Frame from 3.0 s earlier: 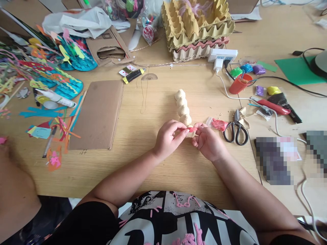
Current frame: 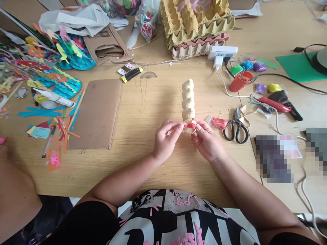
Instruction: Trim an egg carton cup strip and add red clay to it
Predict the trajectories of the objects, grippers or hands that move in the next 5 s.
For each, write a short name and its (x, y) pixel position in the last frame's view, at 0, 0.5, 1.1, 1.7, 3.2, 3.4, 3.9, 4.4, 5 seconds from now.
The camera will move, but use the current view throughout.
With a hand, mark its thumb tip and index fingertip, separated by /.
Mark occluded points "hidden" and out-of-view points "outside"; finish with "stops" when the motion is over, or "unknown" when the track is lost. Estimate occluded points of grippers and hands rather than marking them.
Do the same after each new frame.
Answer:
left hand: (184, 126)/(184, 124) (186, 123)/(180, 122) (185, 124)/(190, 127) (186, 125)/(189, 129) (185, 123)/(190, 125) stops

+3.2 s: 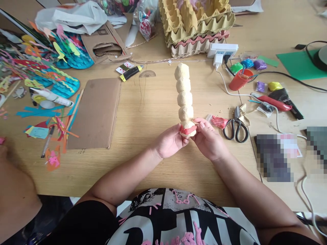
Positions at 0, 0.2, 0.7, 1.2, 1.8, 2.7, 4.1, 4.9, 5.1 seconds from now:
left hand: (184, 122)/(189, 124) (184, 124)/(190, 126) (184, 123)/(188, 127) (184, 123)/(189, 127) (182, 121)/(190, 126) (184, 123)/(188, 127) (185, 125)/(189, 129) (191, 130)/(191, 130) (190, 130)/(191, 129)
right hand: (199, 123)/(194, 121) (197, 125)/(195, 121) (195, 128)/(194, 123) (194, 129)/(195, 124) (194, 125)/(191, 121) (191, 130)/(188, 121) (192, 130)/(189, 122) stops

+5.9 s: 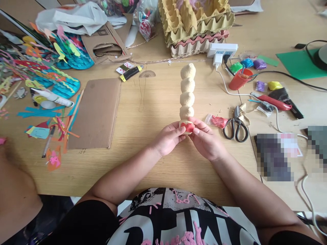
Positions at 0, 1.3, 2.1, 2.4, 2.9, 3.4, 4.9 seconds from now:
egg carton cup strip with red clay: (188, 98) (185, 98) (185, 97) (185, 96) (186, 98) (187, 96) (184, 104)
left hand: (186, 125)/(189, 126) (185, 121)/(189, 127) (186, 124)/(190, 128) (188, 126)/(190, 129) (187, 126)/(190, 128) (186, 125)/(189, 129) (182, 120)/(186, 123)
right hand: (194, 128)/(190, 118) (194, 129)/(196, 127) (198, 125)/(198, 126) (193, 131)/(196, 126) (193, 130)/(198, 127) (191, 131)/(197, 126) (192, 128)/(195, 123)

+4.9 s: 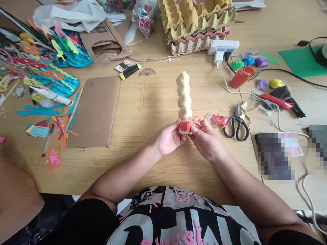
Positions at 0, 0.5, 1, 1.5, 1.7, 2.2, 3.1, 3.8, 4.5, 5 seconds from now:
egg carton cup strip with red clay: (184, 103) (188, 103) (187, 103) (186, 103) (186, 103) (186, 103) (190, 97) (190, 93) (186, 92) (184, 91)
left hand: (182, 118)/(186, 121) (183, 120)/(187, 123) (184, 120)/(188, 122) (184, 120)/(187, 122) (183, 120)/(188, 122) (183, 120)/(187, 122) (187, 124)/(189, 124) (188, 127)/(190, 128) (186, 125)/(188, 128) (186, 123)/(191, 126)
right hand: (192, 127)/(195, 122) (189, 130)/(193, 124) (194, 126)/(194, 122) (192, 127)/(194, 121) (189, 128)/(193, 121) (185, 131)/(190, 122) (195, 125)/(194, 121) (197, 126)/(196, 121) (193, 129)/(195, 125) (198, 125)/(196, 123)

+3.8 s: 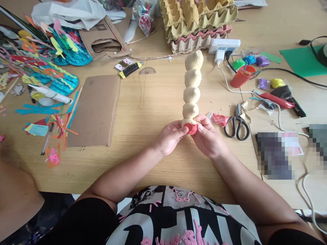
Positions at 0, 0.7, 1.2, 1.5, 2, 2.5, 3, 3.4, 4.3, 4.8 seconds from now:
egg carton cup strip with red clay: (192, 92) (187, 91) (185, 90) (185, 86) (185, 89) (184, 92) (185, 90) (184, 93) (185, 89) (182, 90)
right hand: (198, 125)/(197, 120) (194, 128)/(195, 124) (199, 124)/(197, 122) (197, 127)/(197, 123) (192, 129)/(198, 126) (195, 128)/(198, 124) (192, 130)/(197, 127) (196, 125)/(198, 125) (193, 125)/(199, 125) (193, 128)/(197, 125)

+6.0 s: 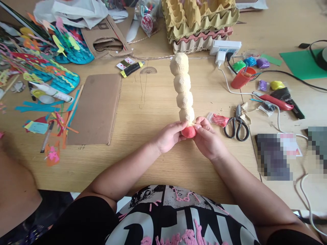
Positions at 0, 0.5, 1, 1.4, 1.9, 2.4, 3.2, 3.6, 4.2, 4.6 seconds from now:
egg carton cup strip with red clay: (184, 94) (186, 98) (190, 102) (186, 104) stops
left hand: (189, 122)/(192, 127) (188, 122)/(190, 127) (187, 120)/(191, 124) (184, 117)/(187, 119) (189, 121)/(190, 125) (189, 121)/(190, 124) (186, 118)/(191, 121) stops
right hand: (195, 124)/(197, 124) (195, 124)/(196, 125) (199, 119)/(199, 124) (195, 122)/(196, 120) (192, 124)/(195, 118) (193, 123)/(195, 117) (188, 126)/(193, 116) (189, 126)/(193, 117) (190, 126)/(192, 115) (194, 125)/(193, 116)

